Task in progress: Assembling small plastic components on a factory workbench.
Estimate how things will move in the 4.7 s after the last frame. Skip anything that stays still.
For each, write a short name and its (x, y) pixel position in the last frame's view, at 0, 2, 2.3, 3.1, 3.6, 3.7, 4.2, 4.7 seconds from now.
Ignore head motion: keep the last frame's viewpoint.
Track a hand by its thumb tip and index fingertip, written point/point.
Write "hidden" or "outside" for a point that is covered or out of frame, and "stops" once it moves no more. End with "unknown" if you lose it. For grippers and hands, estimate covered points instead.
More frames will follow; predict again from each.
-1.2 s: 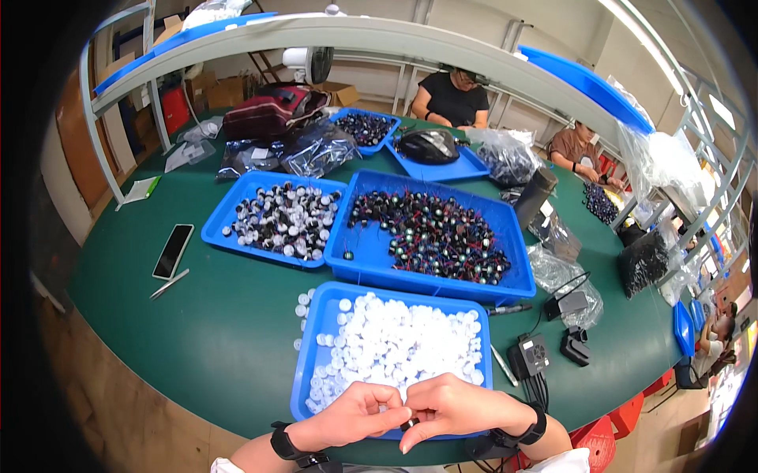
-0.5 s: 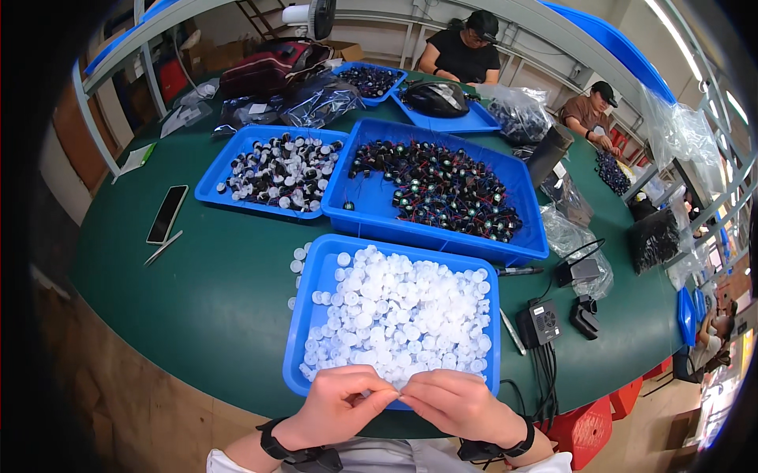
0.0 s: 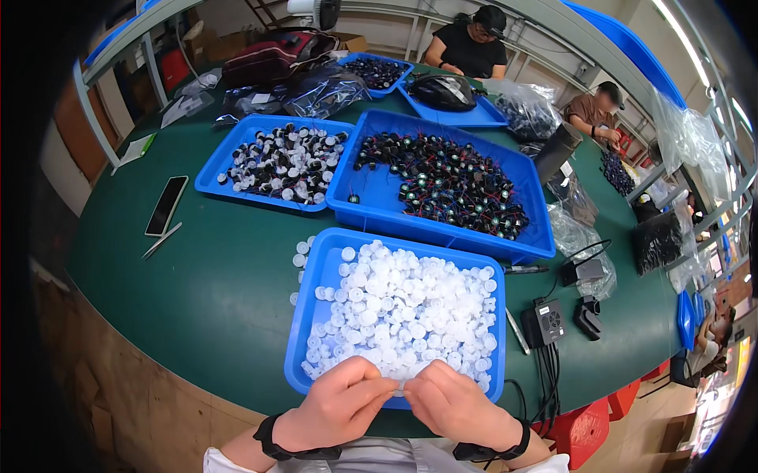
black round component with wires: hidden hidden hidden (434, 422) (427, 418) (426, 418) (419, 414) (402, 394)
left hand: (386, 393)/(393, 384) (375, 402)/(387, 392) (375, 402)/(391, 394) (378, 418)/(389, 389) (374, 407)/(390, 388) (372, 407)/(388, 388) (375, 417)/(382, 389) (384, 408)/(383, 382)
right hand: (412, 396)/(410, 387) (418, 419)/(414, 415) (419, 420)/(418, 414) (415, 414)/(417, 397) (408, 411)/(411, 394) (407, 411)/(410, 395) (408, 410)/(408, 395) (407, 414)/(414, 381)

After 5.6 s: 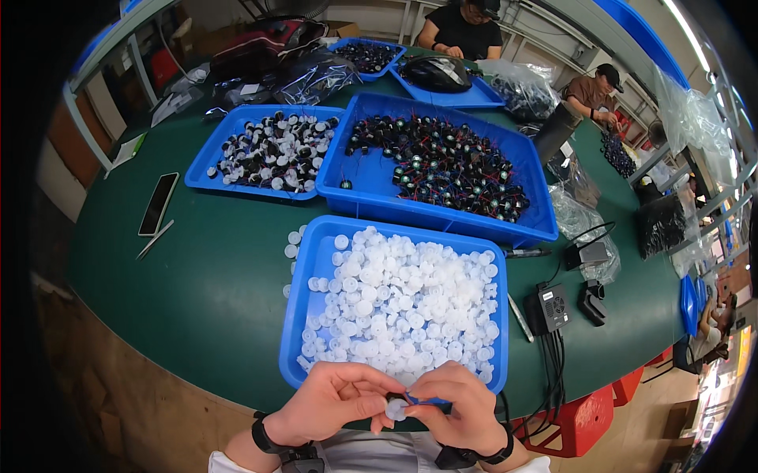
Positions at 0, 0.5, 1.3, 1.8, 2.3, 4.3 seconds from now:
white round plastic cap: (397, 409) (403, 411) (405, 402) (402, 399) (404, 398) (433, 422)
black round component with wires: (394, 399) (394, 408) (395, 396) (393, 394) (395, 394) (428, 416)
left hand: (382, 401)/(399, 385) (387, 413)/(391, 395) (392, 405)/(402, 377) (386, 403)/(397, 376) (392, 406)/(402, 378) (428, 428)/(410, 400)
right hand: (404, 403)/(417, 388) (422, 409)/(416, 402) (414, 398)/(419, 391) (407, 388)/(413, 382) (410, 387)/(419, 388) (427, 425)/(416, 398)

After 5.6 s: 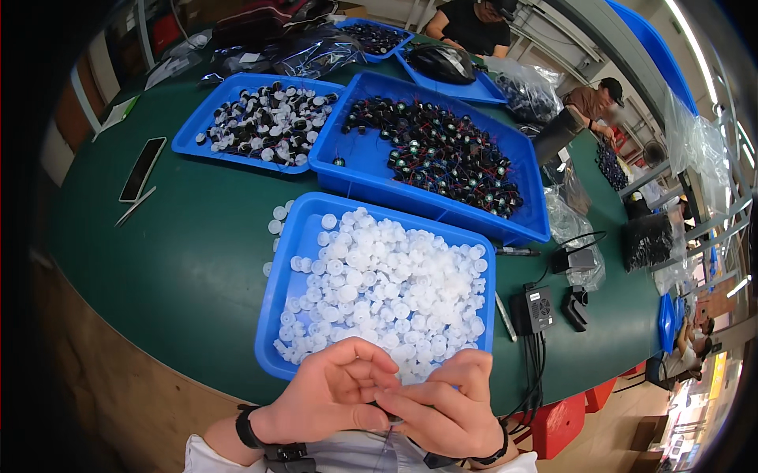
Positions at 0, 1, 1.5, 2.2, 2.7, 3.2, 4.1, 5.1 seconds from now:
white round plastic cap: (275, 226) (279, 228) (243, 232) hidden hidden hidden hidden (357, 406)
black round component with wires: (339, 162) (339, 162) (355, 210) (396, 323) (413, 397) hidden hidden (454, 419)
left hand: (380, 415)/(393, 365) (270, 239)/(278, 222) (243, 237)/(250, 230) (357, 349)/(360, 375) (390, 392)/(378, 417) (381, 401)/(380, 399) (376, 428)/(382, 423) (347, 399)/(367, 385)
right hand: (391, 425)/(391, 395) (352, 115)/(355, 120) (339, 179)/(340, 163) (408, 324)/(398, 269) (398, 419)/(409, 392) (400, 410)/(402, 396) (396, 422)/(400, 416) (421, 424)/(426, 422)

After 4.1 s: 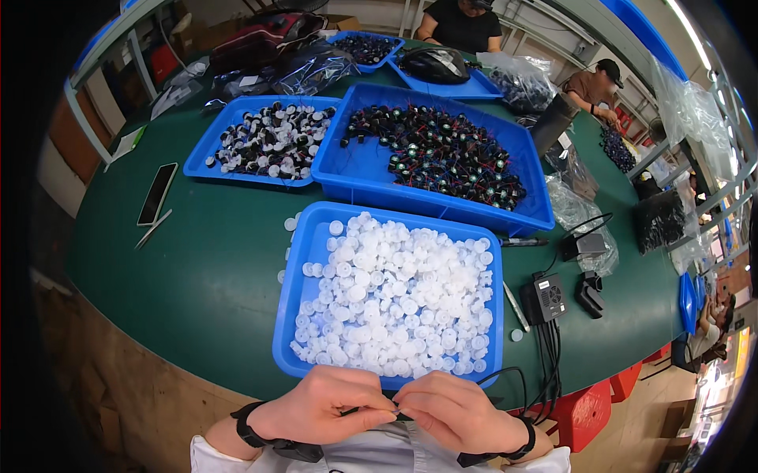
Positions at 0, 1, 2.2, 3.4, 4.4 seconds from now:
white round plastic cap: hidden (362, 391) (372, 392) (377, 392) (380, 388)
black round component with wires: hidden (466, 410) (450, 421) hidden hidden
left hand: (387, 417)/(393, 412) (356, 387)/(376, 374) (352, 384)/(391, 384) (366, 391)/(389, 384) (375, 396)/(378, 375)
right hand: (407, 412)/(410, 405) (430, 412)/(435, 410) (412, 410)/(418, 408) (404, 409)/(410, 405) (398, 399)/(401, 384)

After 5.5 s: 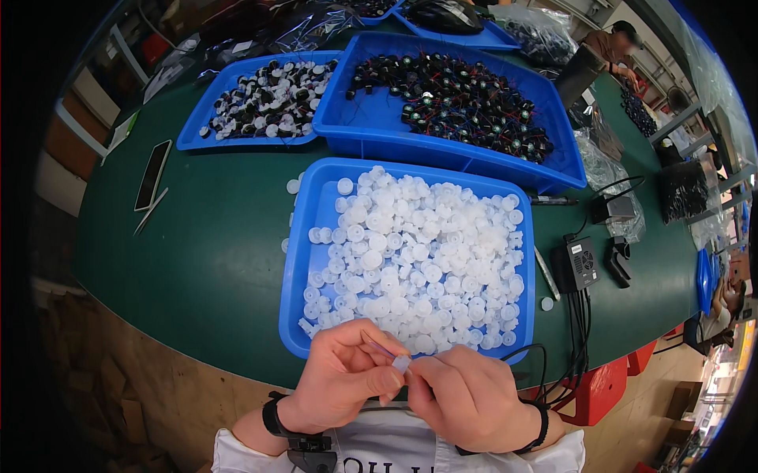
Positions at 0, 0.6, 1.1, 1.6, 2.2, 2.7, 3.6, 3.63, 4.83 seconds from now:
white round plastic cap: (400, 364) (396, 363) (399, 366) (403, 384) (419, 383) (427, 397) (433, 407) (433, 407) (437, 427)
black round component with wires: hidden hidden (432, 379) (371, 385) (414, 363) (414, 386) (421, 399) (422, 400) (431, 418)
left hand: (389, 367)/(397, 350) (383, 364)/(393, 348) (396, 382)/(395, 351) (415, 413)/(401, 369) (429, 391)/(412, 373) (398, 384)/(431, 367) (412, 412)/(431, 373) (412, 412)/(431, 374) (420, 434)/(437, 353)
right hand: (415, 377)/(422, 361) (423, 374)/(422, 361) (419, 369)/(422, 357) (422, 389)/(423, 363) (443, 370)/(447, 368) (434, 387)/(444, 372) (446, 400)/(445, 395) (446, 400)/(446, 395) (434, 441)/(418, 404)

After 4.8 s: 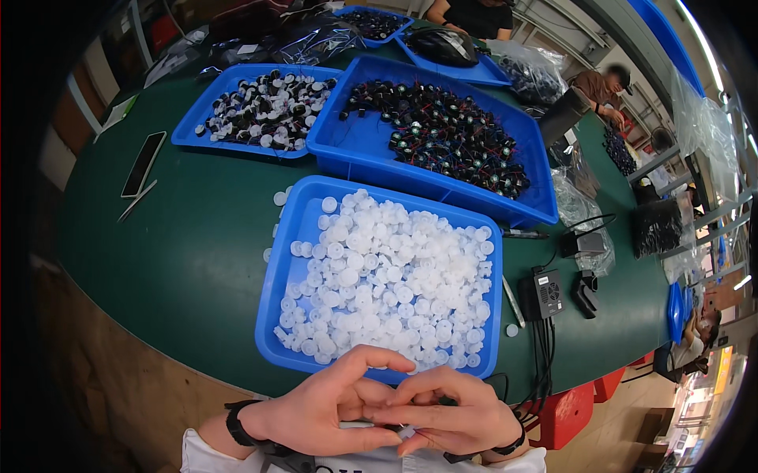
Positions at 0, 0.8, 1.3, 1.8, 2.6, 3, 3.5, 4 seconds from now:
white round plastic cap: (406, 434) (414, 424) (417, 422) (478, 393) (413, 417) hidden hidden hidden
black round component with wires: (400, 426) (412, 416) (414, 414) (470, 390) (410, 411) (381, 252) hidden hidden
white round plastic cap: (281, 199) (281, 199) (281, 199) (281, 199) (281, 199) (281, 199) (283, 203) (245, 218)
left hand: (390, 440)/(408, 366) (395, 426)/(382, 375) (400, 420)/(385, 365) (395, 410)/(388, 371) (391, 407)/(405, 352) (247, 272)/(248, 247) (282, 213)/(291, 197) (241, 215)/(256, 205)
right hand: (403, 448)/(390, 410) (397, 430)/(400, 396) (406, 431)/(407, 395) (500, 398)/(452, 379) (395, 420)/(401, 392) (377, 246)/(389, 268) (402, 137)/(401, 134) (401, 152)/(399, 147)

